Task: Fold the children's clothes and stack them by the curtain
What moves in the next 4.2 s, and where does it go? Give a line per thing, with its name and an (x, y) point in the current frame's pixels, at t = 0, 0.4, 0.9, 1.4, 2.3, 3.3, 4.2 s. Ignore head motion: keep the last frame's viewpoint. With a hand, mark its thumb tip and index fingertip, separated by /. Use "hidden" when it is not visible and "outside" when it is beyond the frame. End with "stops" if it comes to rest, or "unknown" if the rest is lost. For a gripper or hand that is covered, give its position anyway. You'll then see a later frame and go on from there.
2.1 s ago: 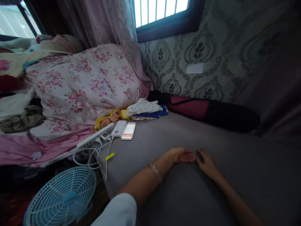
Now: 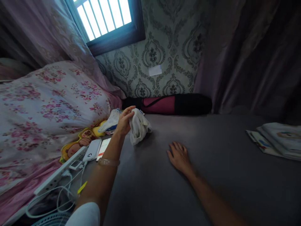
small white child's garment: (139, 127) (152, 143) (165, 152) (163, 152) (179, 141) (184, 162) (192, 155)
left hand: (136, 112)/(135, 107) (166, 134)/(167, 125) (180, 147)/(185, 138) (169, 137)/(169, 133) (158, 126)/(157, 121) (173, 153)/(171, 150) (169, 151)/(167, 147)
right hand: (170, 150)/(169, 145) (176, 139)/(171, 134) (173, 146)/(168, 138) (174, 147)/(169, 148) (200, 129)/(197, 124) (193, 147)/(196, 154) (203, 146)/(208, 146)

